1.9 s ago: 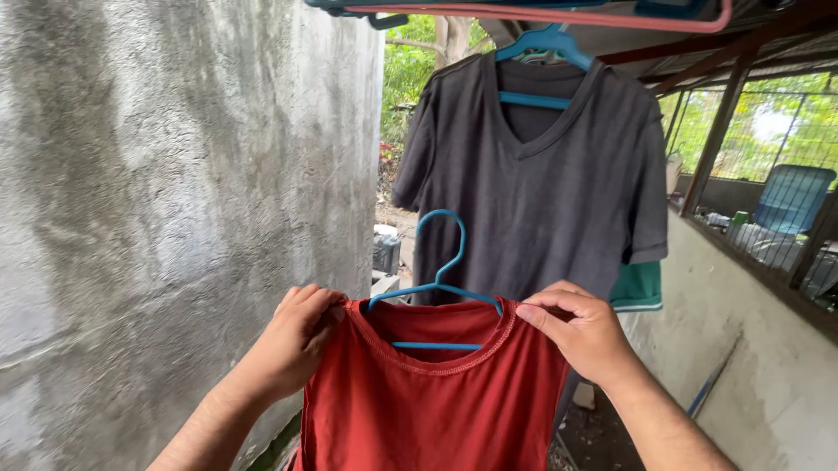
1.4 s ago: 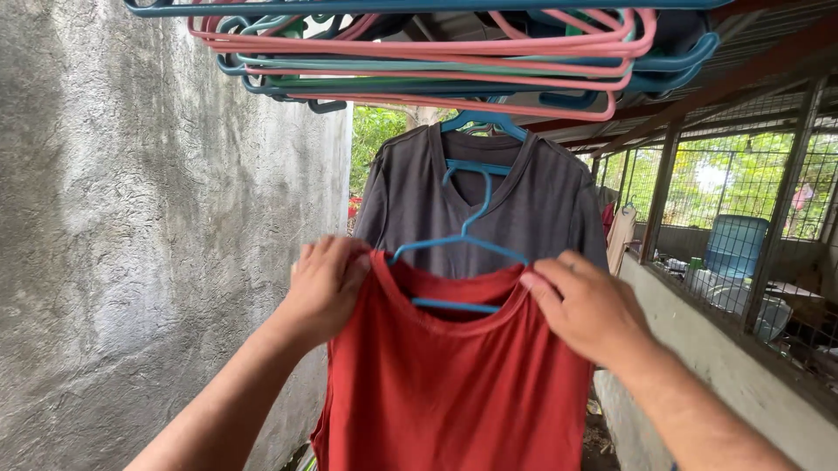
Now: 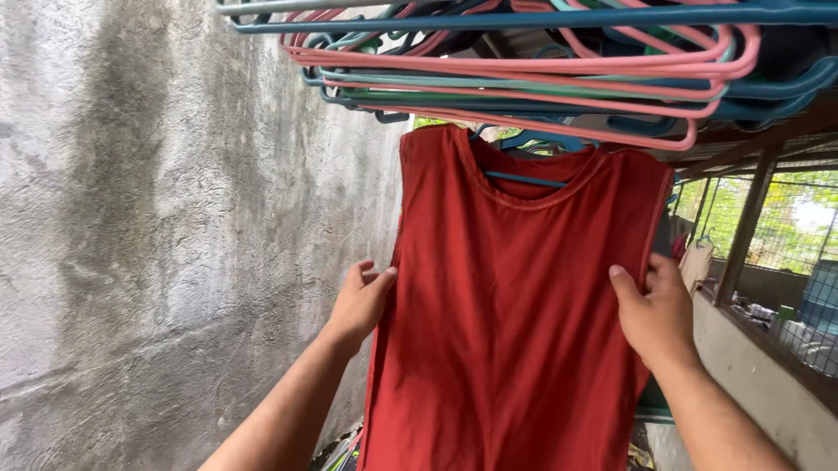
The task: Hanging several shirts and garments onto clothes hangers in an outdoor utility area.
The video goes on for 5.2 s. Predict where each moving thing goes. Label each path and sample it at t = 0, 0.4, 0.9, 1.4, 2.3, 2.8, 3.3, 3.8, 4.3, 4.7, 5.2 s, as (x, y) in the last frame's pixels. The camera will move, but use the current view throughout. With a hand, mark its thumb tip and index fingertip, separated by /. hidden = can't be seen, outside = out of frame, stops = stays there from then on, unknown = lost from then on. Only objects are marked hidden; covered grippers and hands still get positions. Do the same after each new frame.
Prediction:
red sleeveless shirt: (513, 321) (490, 303) (506, 296) (521, 299) outside stops
blue plastic hanger: (526, 165) (526, 165) (531, 163) (545, 166) hidden hidden hidden hidden hidden hidden hidden
left hand: (392, 270)/(372, 262) (384, 212)/(366, 213) (445, 123)/(446, 106) (447, 133)/(446, 131) outside unknown
right hand: (612, 269)/(653, 251) (661, 181)/(664, 182) (623, 153)/(612, 139) (645, 155)/(634, 145) outside outside outside outside outside outside outside

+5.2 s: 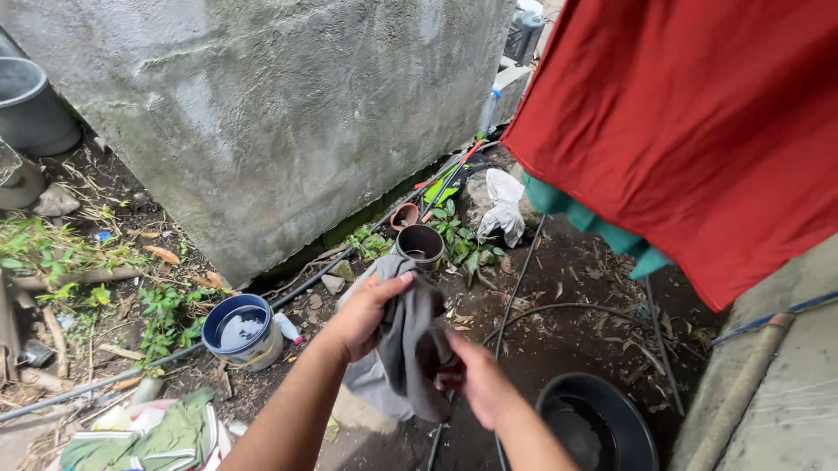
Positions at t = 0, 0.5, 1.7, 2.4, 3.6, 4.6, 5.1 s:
gray and black shirt: (406, 343) (394, 332) (192, 348) (274, 296) (342, 251) (346, 205) (355, 144)
left hand: (407, 278)/(420, 288) (367, 325)/(360, 314) (140, 255)/(165, 255) (129, 253)/(151, 247) (273, 205)/(260, 210) (180, 96)/(206, 91) outside
right hand: (453, 331)/(438, 335) (467, 252)/(452, 253) (264, 442)/(255, 397) (260, 257)/(233, 228) (349, 166)/(339, 179) (433, 108)/(426, 87) (440, 6)/outside

